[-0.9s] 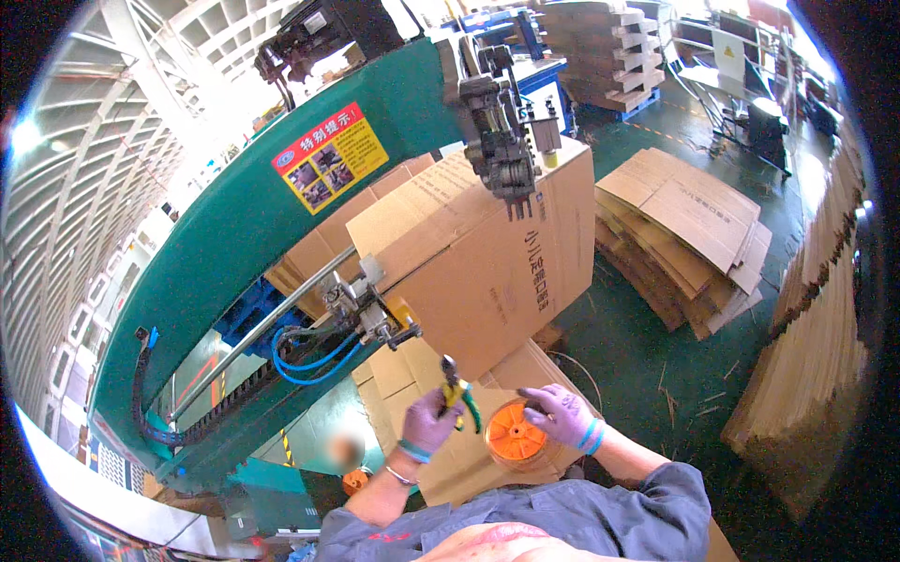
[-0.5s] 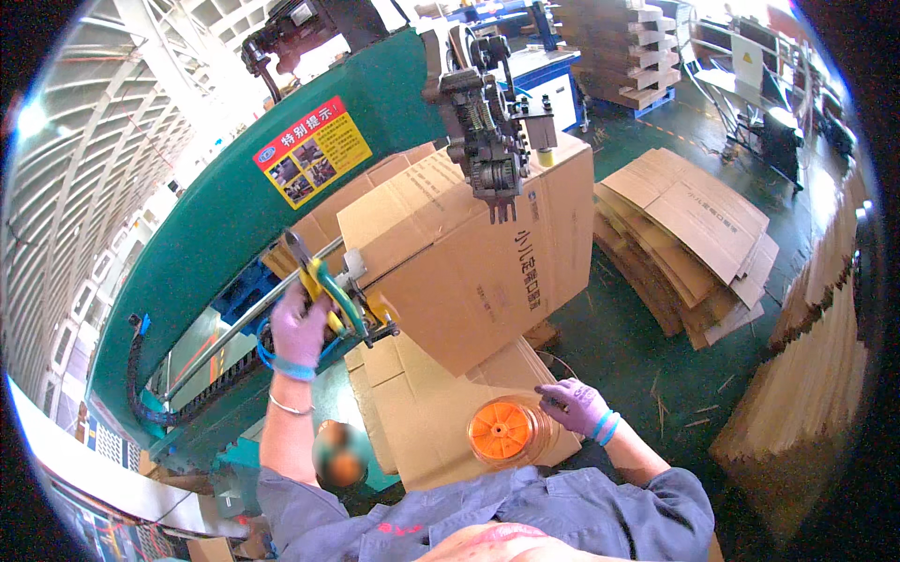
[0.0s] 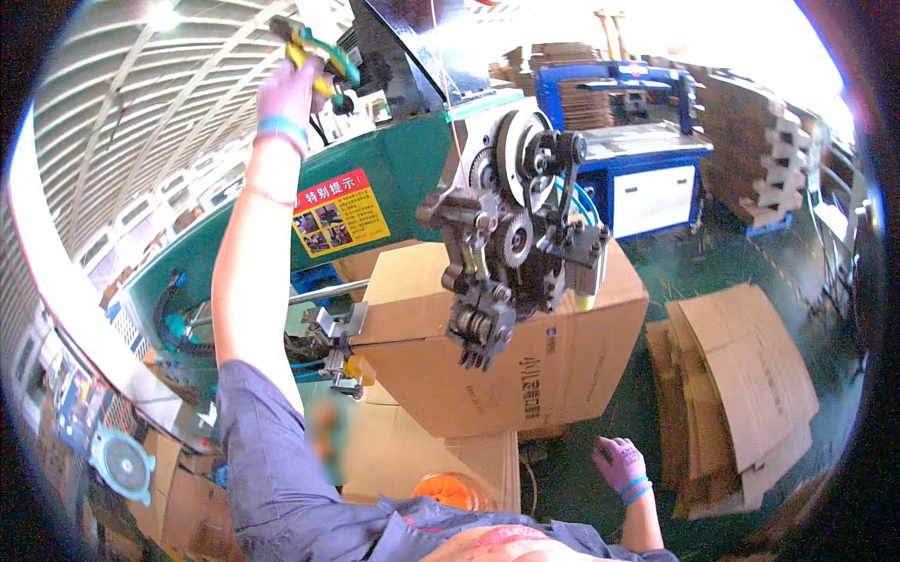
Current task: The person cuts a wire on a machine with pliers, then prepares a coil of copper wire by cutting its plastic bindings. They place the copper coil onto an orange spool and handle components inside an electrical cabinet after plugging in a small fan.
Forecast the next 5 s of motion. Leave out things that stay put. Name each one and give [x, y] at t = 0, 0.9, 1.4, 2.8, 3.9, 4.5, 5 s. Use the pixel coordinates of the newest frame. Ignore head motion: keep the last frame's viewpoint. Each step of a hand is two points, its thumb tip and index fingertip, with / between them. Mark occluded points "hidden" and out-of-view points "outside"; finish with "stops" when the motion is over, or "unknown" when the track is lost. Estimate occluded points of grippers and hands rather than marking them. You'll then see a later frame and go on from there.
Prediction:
left hand: [319, 59]/[321, 65] [336, 336]/[303, 311] [451, 561]/[432, 556] outside [442, 551]/[419, 560] outside [438, 550]/[414, 554]
right hand: [594, 456]/[599, 439] [549, 444]/[539, 435] [495, 503]/[480, 502] [531, 473]/[517, 474] [542, 463]/[553, 441] [525, 513]/[526, 516] [465, 480]/[460, 466]

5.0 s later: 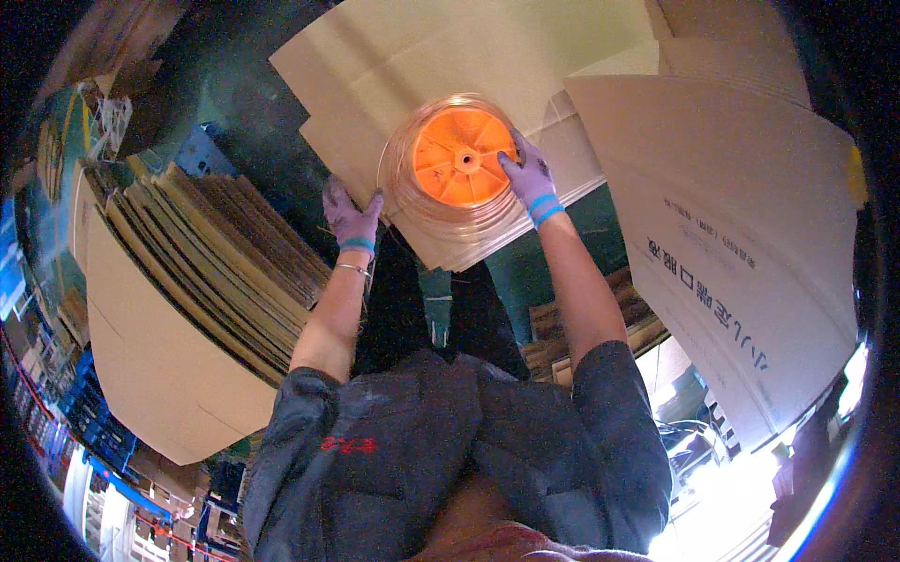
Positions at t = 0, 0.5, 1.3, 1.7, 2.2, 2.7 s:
orange spool of copper wire: [461, 160] [412, 187] [395, 288] [575, 505] hidden hidden
left hand: [370, 194]/[338, 178] [366, 196]/[361, 182] [405, 341]/[363, 305] [558, 528]/[594, 553] unknown
right hand: [499, 157]/[513, 130] [445, 187]/[454, 173] [390, 269]/[380, 252] [544, 394]/[537, 384] outside unknown

